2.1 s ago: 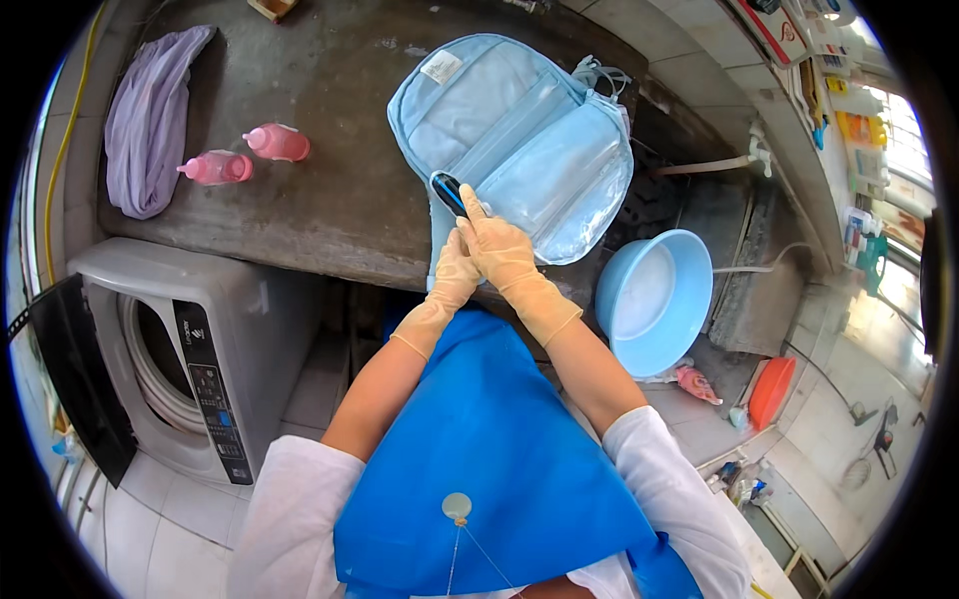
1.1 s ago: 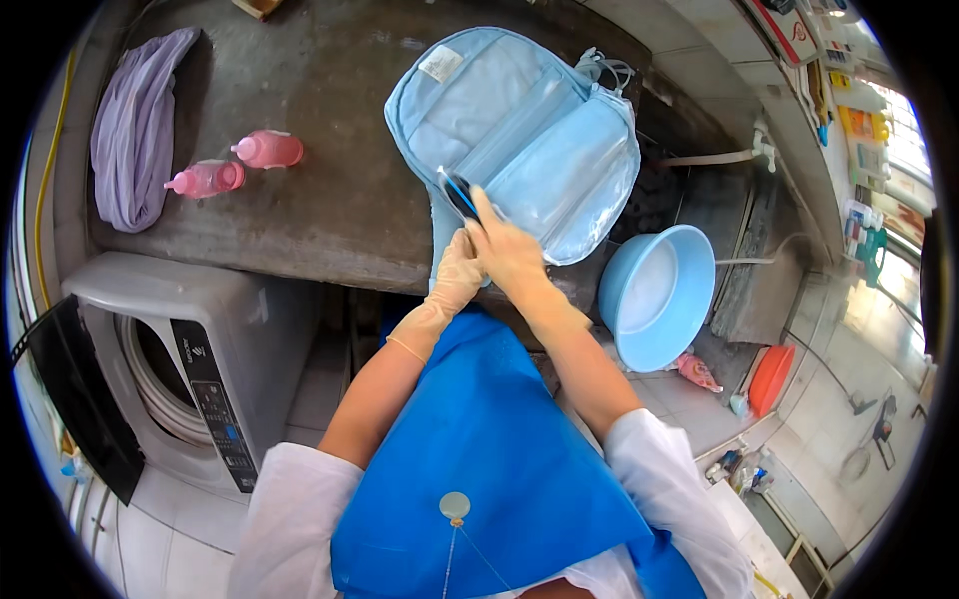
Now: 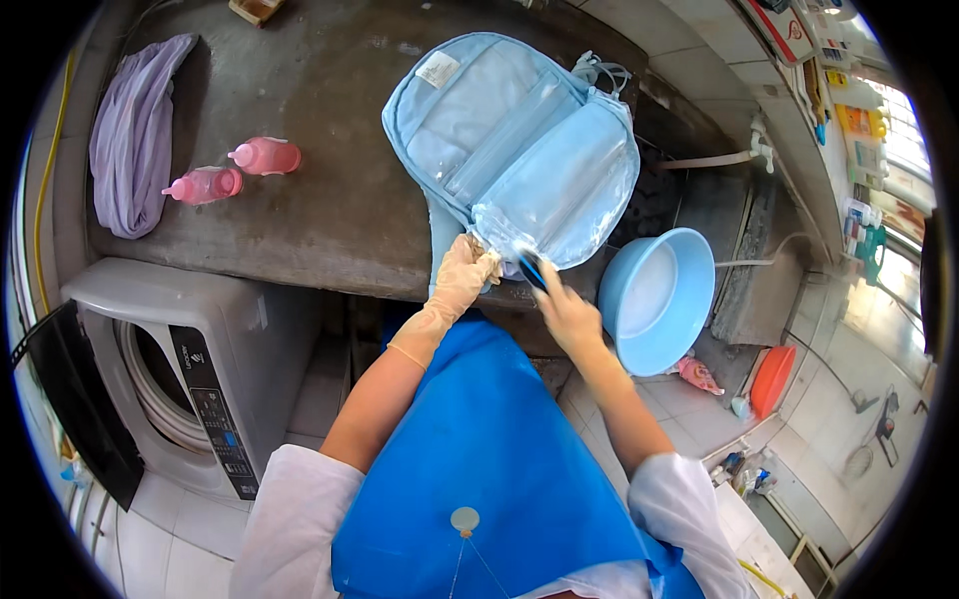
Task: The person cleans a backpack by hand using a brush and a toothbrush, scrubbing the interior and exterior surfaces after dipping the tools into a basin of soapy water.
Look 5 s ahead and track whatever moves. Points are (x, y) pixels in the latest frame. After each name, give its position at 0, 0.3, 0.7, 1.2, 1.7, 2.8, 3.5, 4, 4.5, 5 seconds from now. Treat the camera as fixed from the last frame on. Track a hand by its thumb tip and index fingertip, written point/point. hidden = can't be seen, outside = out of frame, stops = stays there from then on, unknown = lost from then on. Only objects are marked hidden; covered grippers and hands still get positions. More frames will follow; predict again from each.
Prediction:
light blue backpack: (511, 150) (513, 154) (512, 150) (537, 160) (518, 162) (513, 125) (501, 111) stops
blue-handled scrub brush: (533, 271) (511, 246) (538, 268) (632, 313) (586, 275) (562, 143) (442, 170) (411, 128) (446, 167) (458, 161)
left hand: (495, 253)/(491, 249) (490, 253)/(486, 248) (491, 253)/(488, 246) (472, 242)/(480, 247) (454, 236)/(470, 227) (448, 148)/(447, 131) (444, 182)/(449, 159) (450, 179)/(456, 147) (449, 185)/(456, 155) (452, 184)/(459, 164)
right hand: (531, 283)/(536, 245) (510, 269)/(519, 230) (546, 291)/(554, 254) (617, 317)/(630, 301) (585, 298)/(601, 263) (541, 164)/(578, 159) (459, 206)/(460, 165) (430, 156)/(429, 113) (459, 200)/(459, 159) (463, 195)/(475, 151)

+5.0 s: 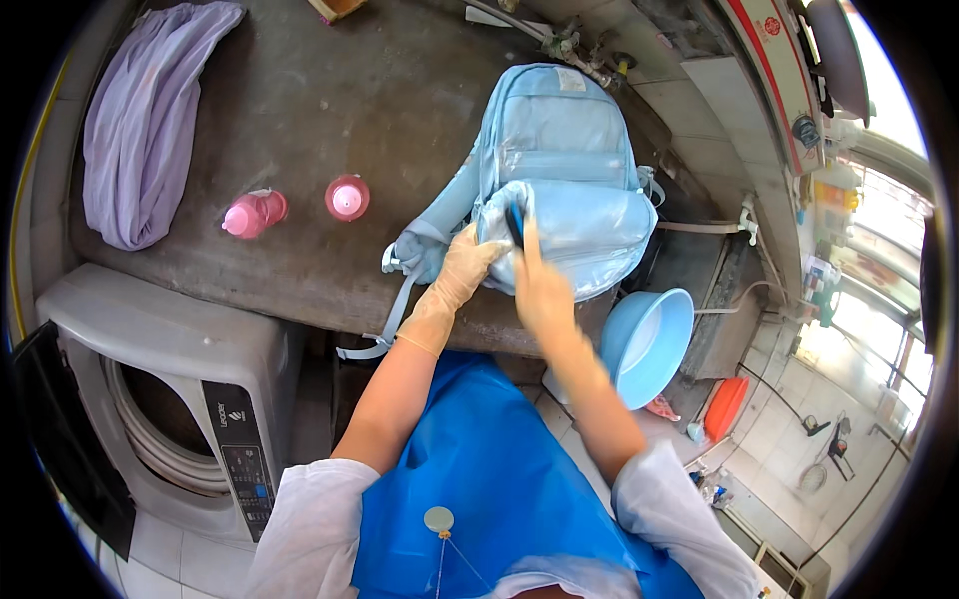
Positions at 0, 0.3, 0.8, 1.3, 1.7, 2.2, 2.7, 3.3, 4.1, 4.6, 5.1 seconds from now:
light blue backpack: (563, 180) (567, 182) (571, 183) (553, 200) (569, 204) (544, 196) (598, 244) (576, 235) (567, 228) stops
blue-handled scrub brush: (517, 225) (524, 214) (522, 168) (658, 317) (626, 343) (644, 338) (618, 328) (595, 306) (604, 257) (575, 317) (605, 257)
left hand: (505, 244)/(510, 224) (509, 239)/(514, 216) (511, 246)/(518, 214) (464, 233)/(466, 211) (592, 248)/(590, 198) (586, 236)/(570, 216) (585, 331)/(610, 293) (556, 315)/(590, 256) (558, 293)/(598, 249) (562, 307)/(587, 251) (566, 312)/(588, 255)
right hand: (517, 258)/(535, 218) (522, 248)/(544, 208) (522, 206)/(539, 170) (652, 334)/(668, 320) (620, 345)/(622, 344) (639, 344)/(641, 340) (611, 337)/(622, 330) (591, 332)/(598, 309) (591, 278)/(610, 259) (566, 343)/(581, 323) (595, 280)/(609, 264)

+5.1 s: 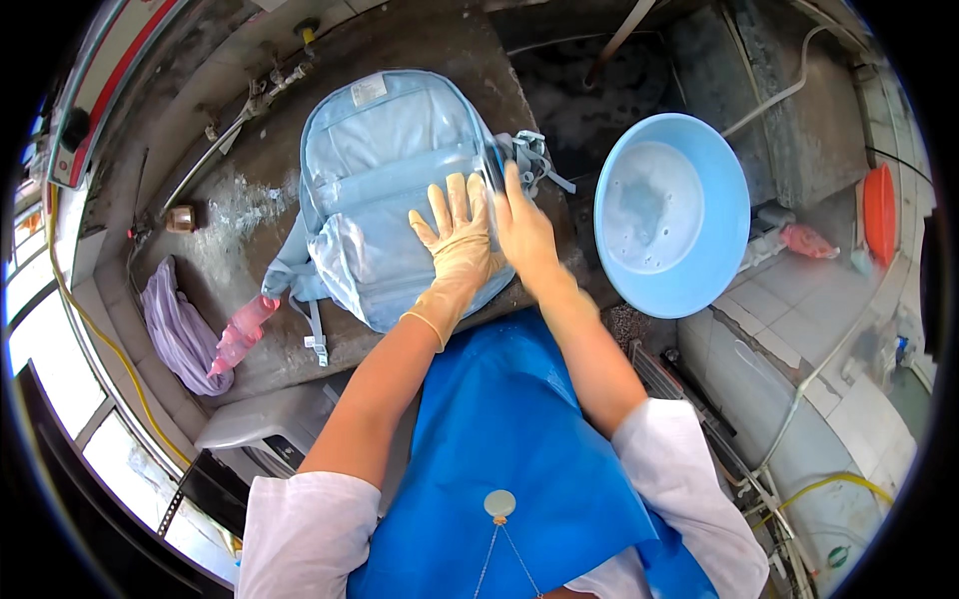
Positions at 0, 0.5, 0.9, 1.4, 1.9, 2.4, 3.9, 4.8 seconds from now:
light blue backpack: (402, 198) (402, 195) (409, 191) (399, 200) (409, 201) (398, 192) (416, 204) (399, 144)
blue-handled scrub brush: (496, 169) (523, 210) (522, 167) (516, 238) (553, 249) (560, 243) (562, 244) (541, 222)
left hand: (505, 251)/(474, 183) (510, 258)/(477, 180) (516, 255)/(486, 179) (504, 257)/(473, 185) (432, 232)/(411, 173) (380, 197)/(347, 181) (448, 258)/(434, 250) (445, 237)/(428, 216)
right hand: (498, 203)/(515, 167) (520, 238)/(543, 203) (522, 198)/(541, 166) (518, 270)/(534, 232) (557, 274)/(569, 238) (564, 269)/(578, 226) (528, 282)/(546, 256) (500, 251)/(519, 236)

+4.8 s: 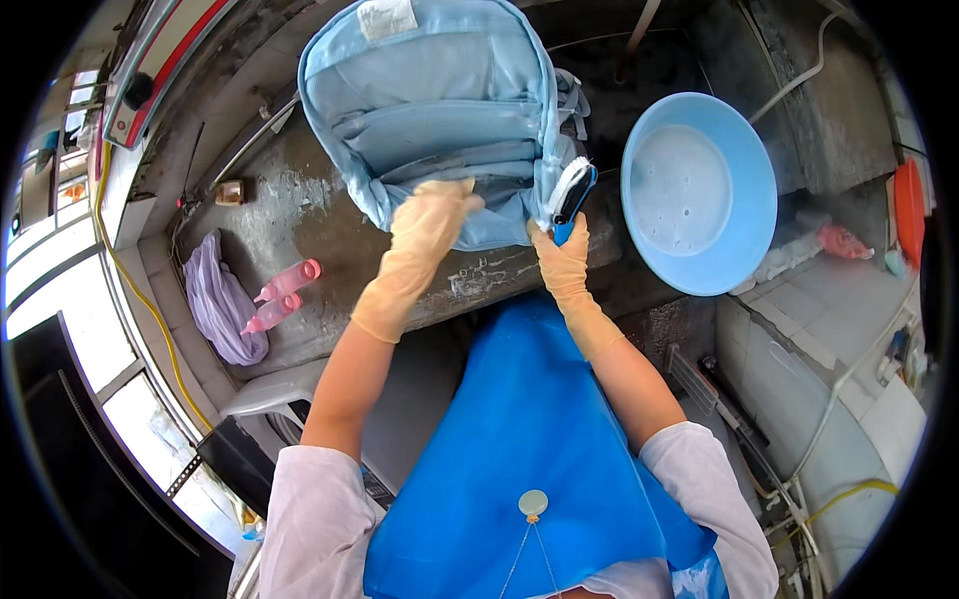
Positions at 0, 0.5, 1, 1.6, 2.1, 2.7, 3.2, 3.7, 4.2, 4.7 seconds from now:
light blue backpack: (435, 120) (440, 98) (432, 108) (451, 104) (485, 114) (497, 129) (482, 133) (493, 131) (508, 135) (507, 143)
blue-handled scrub brush: (569, 196) (565, 180) (555, 204) (562, 115) (603, 191) (550, 227) (653, 183) (503, 168) (451, 124) (508, 200)
left hand: (477, 205)/(462, 187) (492, 169)/(462, 174) (459, 231)/(444, 243) (499, 207)/(497, 200) (471, 204)/(424, 208) (407, 158)/(412, 159) (412, 195)/(395, 169) (402, 167)/(412, 184) (417, 182)/(422, 184) (419, 186)/(420, 186)
right hand: (530, 223)/(549, 210) (521, 207)/(536, 194) (517, 214)/(525, 203) (519, 154)/(565, 152) (575, 207)/(578, 201) (508, 243)/(519, 234) (655, 207)/(667, 183) (525, 195)/(527, 167) (467, 158)/(469, 129) (526, 221)/(530, 189)

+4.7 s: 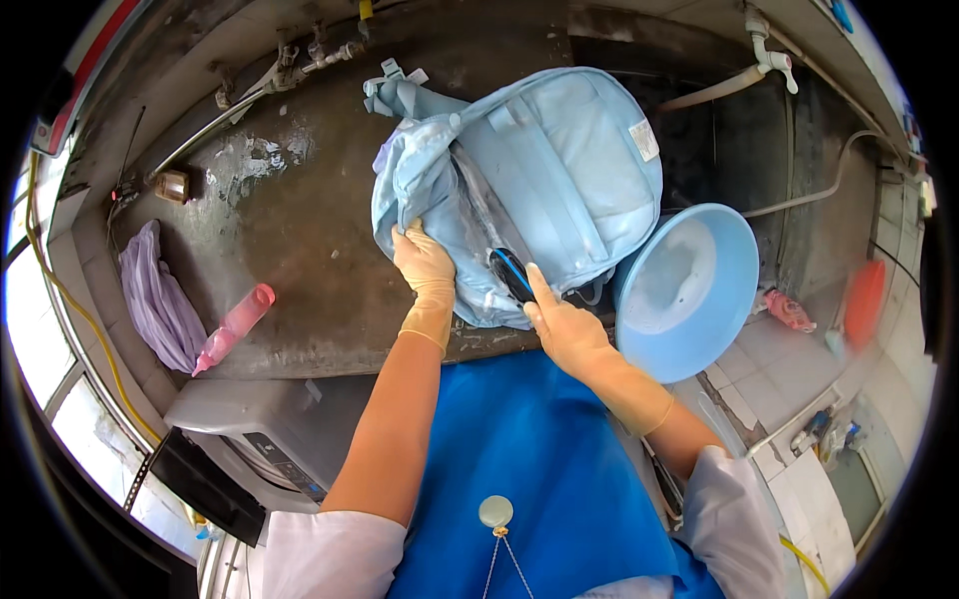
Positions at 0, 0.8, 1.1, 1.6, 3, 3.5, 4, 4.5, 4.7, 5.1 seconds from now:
light blue backpack: (517, 192) (514, 182) (519, 183) (512, 188) (513, 191) (528, 188) (520, 185) (507, 176) (521, 173) (525, 185)
blue-handled scrub brush: (512, 277) (455, 173) (449, 158) (512, 259) (528, 242) (480, 132) (665, 259) (623, 266) (452, 177) (462, 172)
left hand: (406, 221)/(405, 216) (407, 211)/(407, 208) (412, 212)/(413, 205) (413, 213)/(410, 212) (420, 210)/(420, 210) (428, 198)/(425, 200) (458, 193)/(402, 185) (402, 195)/(382, 200) (404, 190)/(407, 201) (407, 204)/(409, 204)
right hand: (529, 310)/(537, 267) (487, 231)/(498, 188) (478, 226)/(488, 188) (522, 276)/(530, 231) (536, 255)/(537, 217) (501, 180)/(507, 141) (658, 281)/(675, 263) (622, 306)/(640, 280) (491, 234)/(504, 195) (483, 226)/(494, 183)

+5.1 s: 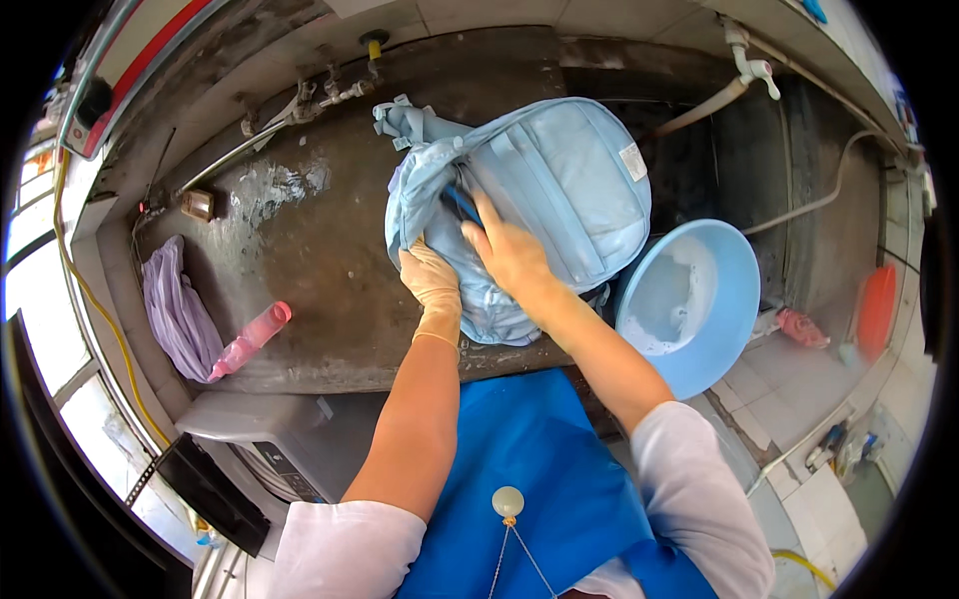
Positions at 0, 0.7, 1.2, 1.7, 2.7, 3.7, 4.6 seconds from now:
light blue backpack: (517, 213) (514, 212) (506, 217) (514, 214) (514, 214) (511, 221) (526, 193)
blue-handled scrub brush: (462, 205) (456, 179) (506, 290) (458, 228) (525, 166) (343, 189) (343, 189)
left hand: (409, 235)/(412, 235) (410, 232)/(415, 235) (406, 235)/(409, 240) (406, 235)/(410, 235) (405, 234)/(411, 242) (418, 238)/(420, 242) (418, 211)/(420, 213)
right hand: (477, 251)/(486, 212) (459, 223)/(479, 187) (502, 289)/(513, 254) (475, 259)/(477, 216) (514, 198)/(522, 156) (586, 181)/(579, 166) (486, 330)/(504, 270)

